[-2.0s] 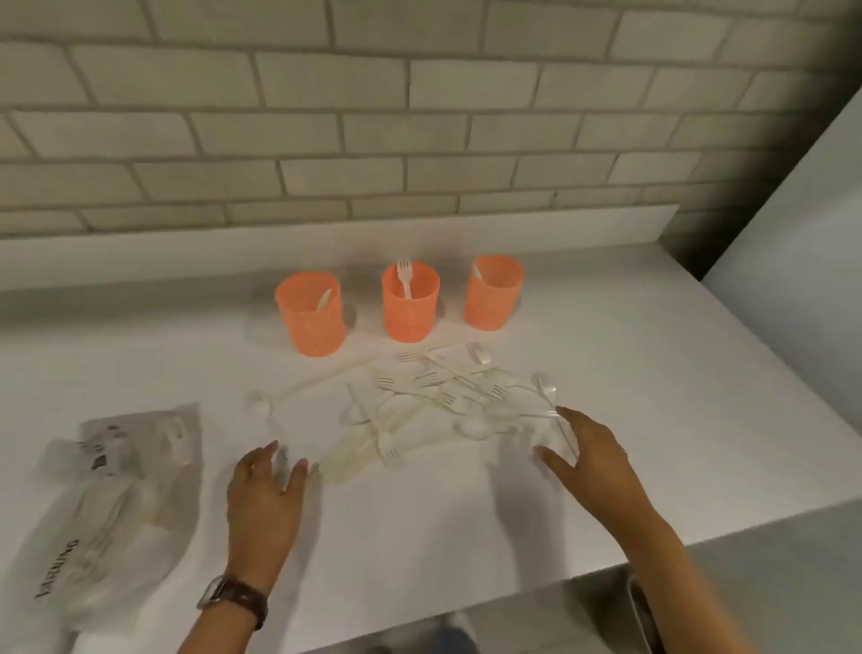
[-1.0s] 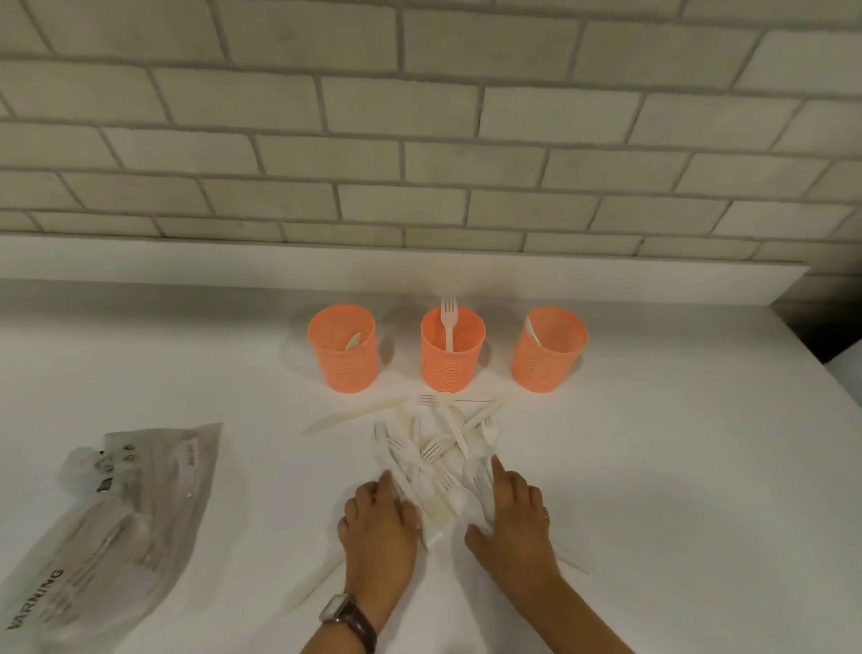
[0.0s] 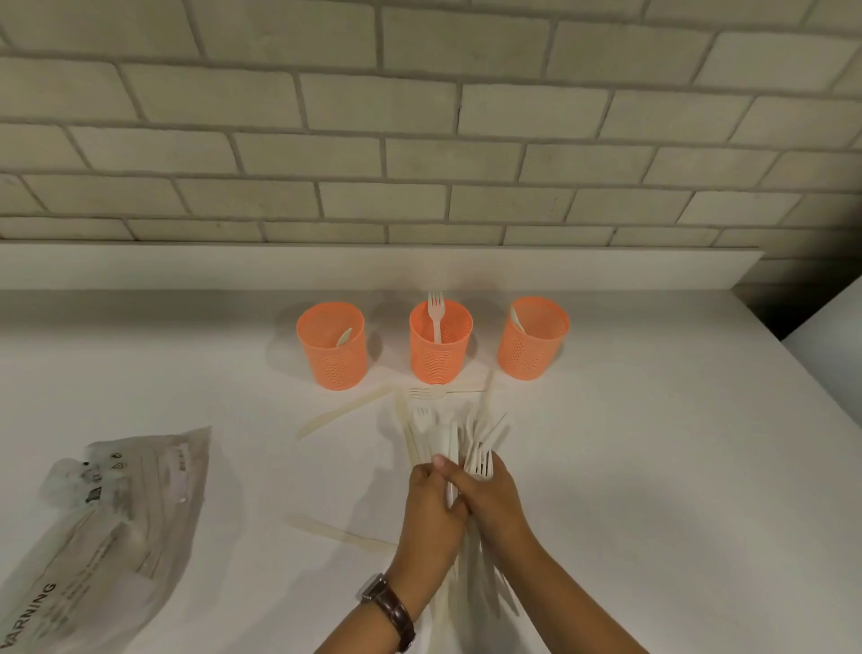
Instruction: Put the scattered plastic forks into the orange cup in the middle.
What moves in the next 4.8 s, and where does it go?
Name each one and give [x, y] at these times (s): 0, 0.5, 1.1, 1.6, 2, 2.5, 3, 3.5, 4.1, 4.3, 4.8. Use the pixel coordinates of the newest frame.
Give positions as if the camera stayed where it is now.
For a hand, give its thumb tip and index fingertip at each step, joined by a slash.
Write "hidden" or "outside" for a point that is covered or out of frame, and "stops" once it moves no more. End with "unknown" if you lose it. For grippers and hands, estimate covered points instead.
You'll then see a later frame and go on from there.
bunch of white plastic cutlery: [461, 479] [488, 457] [516, 450] [543, 451] [551, 466] [541, 427] [552, 432] [566, 428] [554, 417] [558, 422] [557, 424]
white plastic fork: hidden hidden hidden hidden [464, 444] [384, 371] [418, 263] [443, 315] stops
white plastic fork: hidden hidden hidden hidden hidden [544, 519] [539, 506] [534, 484] [472, 429] [410, 349] [422, 310]
white plastic spoon: hidden hidden hidden hidden hidden hidden [530, 458] [540, 433] [526, 422] [521, 418] [517, 434]
left hand: [459, 480]/[461, 449] [469, 439]/[449, 389] [461, 426]/[465, 390] [422, 508]/[408, 500] [457, 457]/[462, 415] [372, 407]/[384, 394] [427, 277]/[430, 294] [484, 374]/[478, 375] [463, 447]/[461, 412] [404, 363]/[406, 346] [428, 301]/[419, 294]
right hand: [430, 458]/[444, 447] [474, 433]/[460, 430] [500, 409]/[503, 407] [521, 451]/[508, 436] [524, 442]/[524, 439] [511, 425]/[516, 414] [518, 423]/[523, 411] [536, 400]/[541, 390] [532, 389]/[537, 379] [530, 393]/[540, 378] [526, 402]/[535, 389]

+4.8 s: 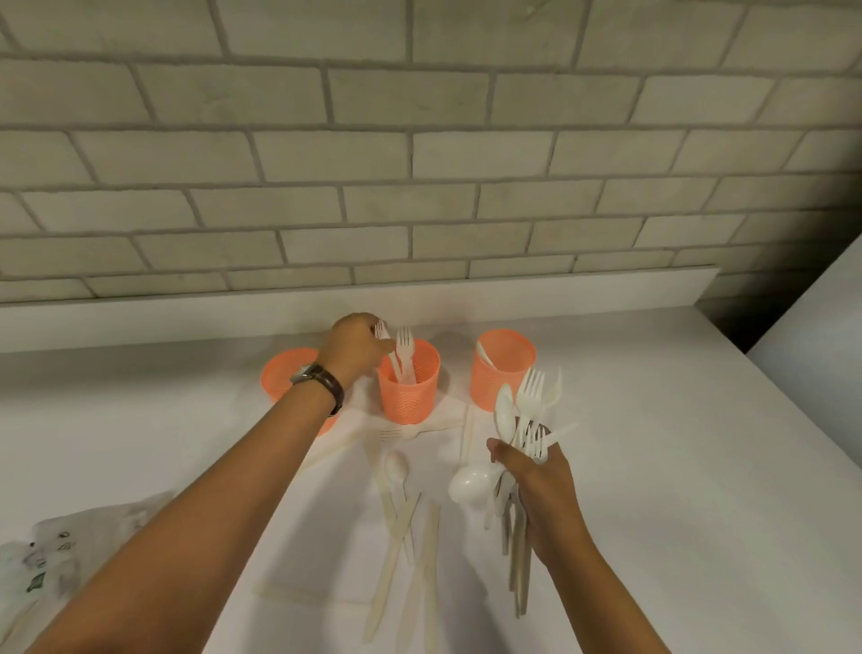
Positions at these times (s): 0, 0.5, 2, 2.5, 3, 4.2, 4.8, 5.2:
bunch of white plastic cutlery: [521, 465] [509, 452] [635, 421] [618, 406] [656, 421] [507, 428] [458, 453] [478, 477]
white plastic spoon: [485, 477] [473, 461] [540, 340] hidden hidden hidden hidden hidden
white plastic spoon: [506, 421] [500, 409] [611, 405] [552, 350] [509, 331] hidden hidden hidden
white plastic fork: hidden hidden hidden hidden hidden [399, 331] [386, 353] hidden
white plastic fork: hidden hidden hidden hidden [659, 378] [500, 397] [441, 413] [384, 317]
left hand: [391, 343]/[384, 336] [472, 481]/[462, 453] [626, 418]/[634, 413] [544, 343]/[557, 342] [513, 330]/[500, 324] [391, 326]/[395, 323] [458, 404]/[456, 423] [385, 313]/[394, 322]
right hand: [491, 443]/[500, 429] [482, 427]/[492, 413] [608, 427]/[614, 408] [586, 424]/[596, 392] [621, 421]/[618, 386] [472, 434]/[466, 409] [416, 448]/[422, 438] [454, 411]/[442, 415]

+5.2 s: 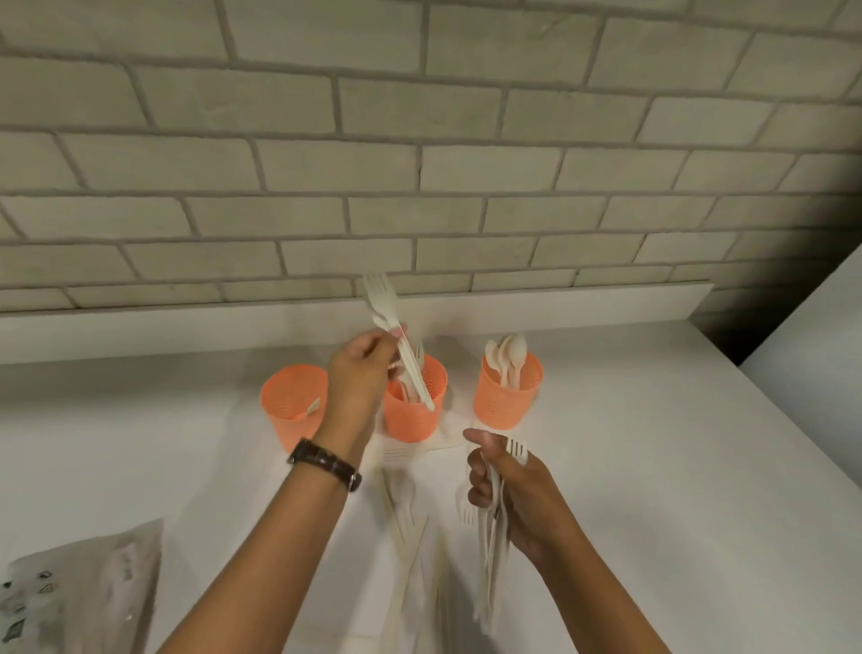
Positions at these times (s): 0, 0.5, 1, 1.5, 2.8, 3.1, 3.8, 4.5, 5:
bunch of white plastic cutlery: [498, 506] [521, 495] [515, 492] [517, 488] [416, 424] [421, 418] [431, 443] [446, 425] [420, 368]
white plastic fork: [399, 337] [425, 364] [421, 373] [421, 373] hidden hidden hidden hidden hidden
white plastic spoon: hidden hidden hidden hidden [536, 340] [511, 358] stops
white plastic spoon: hidden hidden hidden hidden [399, 422] [407, 420] [402, 436] [357, 434] [345, 447]
left hand: [397, 331]/[408, 341] [415, 367]/[417, 360] [516, 494]/[507, 485] [542, 511]/[515, 465] [414, 443]/[428, 450] [417, 445]/[431, 454] [409, 453]/[427, 469] [365, 438]/[397, 448] [368, 466]/[362, 488]
right hand: [473, 437]/[458, 439] [528, 409]/[526, 422] [511, 422]/[501, 399] [507, 426]/[497, 412] [535, 339]/[542, 341] [517, 355]/[531, 350] [422, 438]/[407, 451] [436, 421]/[436, 424] [419, 374]/[425, 365]

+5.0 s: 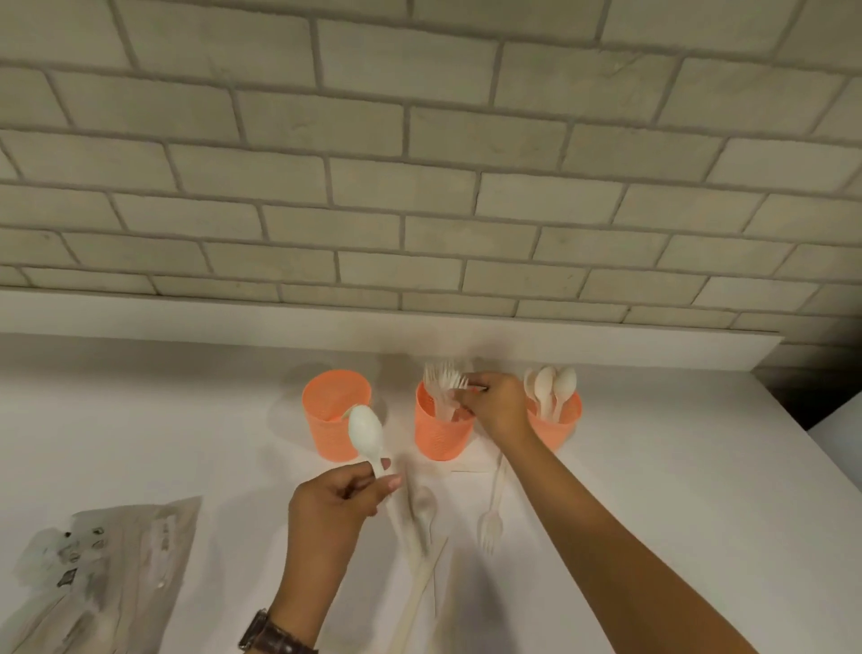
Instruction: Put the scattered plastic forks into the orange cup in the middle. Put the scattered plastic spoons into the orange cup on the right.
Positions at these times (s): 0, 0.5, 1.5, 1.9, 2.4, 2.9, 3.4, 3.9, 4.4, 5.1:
white plastic spoon: [374, 456] [548, 354] [538, 394] hidden hidden hidden hidden hidden hidden hidden
white plastic knife: [345, 488] [345, 488] [345, 488] [352, 482] [355, 488] [326, 629] [364, 559] [360, 561] [422, 541] [411, 566]
white plastic fork: [494, 512] [494, 512] [470, 517] [451, 508] [496, 546] [438, 565] hidden hidden hidden hidden
small bunch of plastic knives and forks: hidden hidden [432, 614] [432, 614] [432, 614] [439, 611] [417, 570] [434, 557] [534, 530] [578, 564]
left hand: [394, 478]/[387, 499] [566, 362]/[561, 358] [319, 531]/[324, 515] [328, 507]/[325, 488] [325, 499]/[334, 487] [322, 626]/[328, 634] [358, 545]/[372, 545] [353, 544]/[365, 546] [416, 573]/[416, 556] [402, 577]/[391, 563]
right hand: [454, 394]/[461, 385] [584, 507]/[579, 495] [517, 527]/[501, 514] [474, 502]/[467, 487] [514, 574]/[511, 546] [427, 572]/[465, 598] [376, 554]/[401, 564] [409, 533]/[415, 531] [529, 498]/[519, 499] [568, 517]/[563, 510]

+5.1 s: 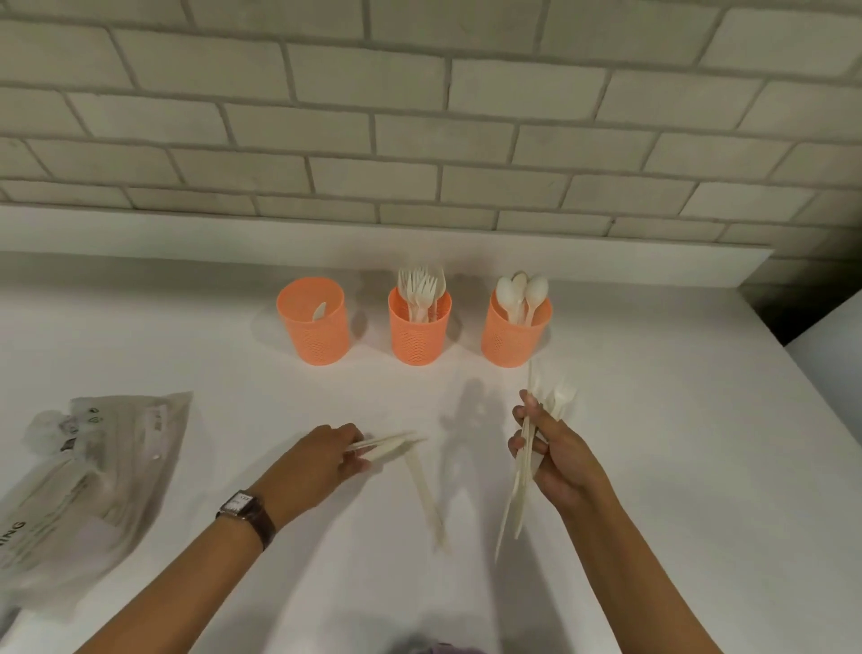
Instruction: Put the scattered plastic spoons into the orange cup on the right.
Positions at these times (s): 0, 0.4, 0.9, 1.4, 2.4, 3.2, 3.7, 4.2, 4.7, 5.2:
white plastic knife: [377, 444] [416, 459] [420, 446] [423, 415] [418, 407] [295, 273] [333, 300] stops
white plastic knife: [424, 496] [433, 511] [394, 450] [420, 429] [411, 440] [293, 266] [287, 305] stops
small bunch of plastic knives and forks: [531, 445] [516, 441] [524, 447] [482, 431] [475, 396] [490, 409] [495, 397] [477, 394] [494, 385] [484, 390]
pair of white plastic knives: hidden hidden hidden hidden hidden [435, 503] [436, 450] [427, 420] [332, 327] [272, 231]
white plastic spoon: hidden hidden hidden hidden [458, 341] [501, 358] [505, 355] [509, 352] [513, 349] hidden
left hand: [370, 454]/[362, 444] [436, 483]/[410, 483] [411, 441]/[426, 448] [437, 411]/[455, 400] [418, 408]/[438, 418] [300, 274]/[294, 294] [421, 415]/[421, 415] [410, 436]/[423, 432] [309, 367]/[331, 359] [276, 244]/[298, 242]
right hand: [520, 400]/[517, 395] [502, 411]/[493, 405] [516, 417]/[509, 406] [454, 395]/[446, 404] [430, 398]/[431, 400] [481, 362]/[454, 372] [507, 351]/[486, 366] [486, 349]/[472, 361] [489, 348]/[473, 358] [473, 358]/[458, 367]

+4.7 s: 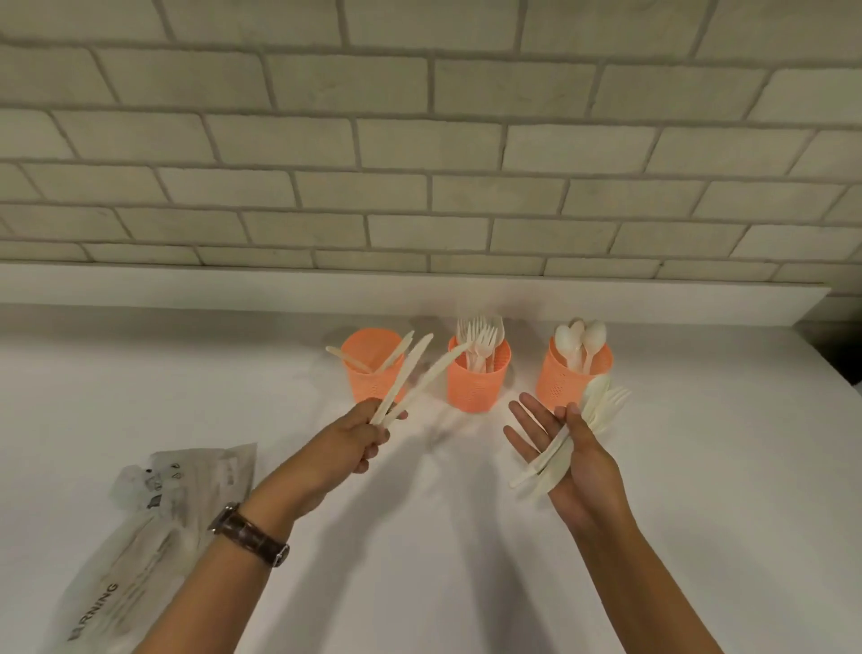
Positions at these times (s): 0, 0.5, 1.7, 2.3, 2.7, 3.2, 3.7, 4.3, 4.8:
small bunch of plastic knives and forks: [568, 438] [557, 443] [553, 438] [555, 439] [565, 449] [644, 476] [646, 465] [548, 441] [525, 442]
pair of white plastic knives: [408, 383] [345, 289] [378, 322] [399, 347] stops
white plastic spoon: [589, 402] hidden hidden [548, 400] [508, 403] [569, 307] [563, 348] stops
white plastic knife: hidden hidden hidden hidden [562, 444] [638, 474] [637, 463] [509, 416] [358, 296]
left hand: [389, 424]/[410, 415] [350, 301]/[368, 298] [377, 336]/[378, 340] [554, 461]/[537, 453] [526, 443]/[516, 406] [578, 315]/[578, 322] [579, 353]/[577, 348] [508, 401]/[505, 408] [348, 297]/[359, 295]
right hand: [565, 402]/[552, 414] [548, 412]/[537, 423] [537, 413]/[525, 417] [532, 414]/[501, 405] [551, 416]/[511, 408] [642, 441]/[599, 441] [639, 452]/[597, 437] [535, 431]/[497, 429] [514, 430]/[496, 433]

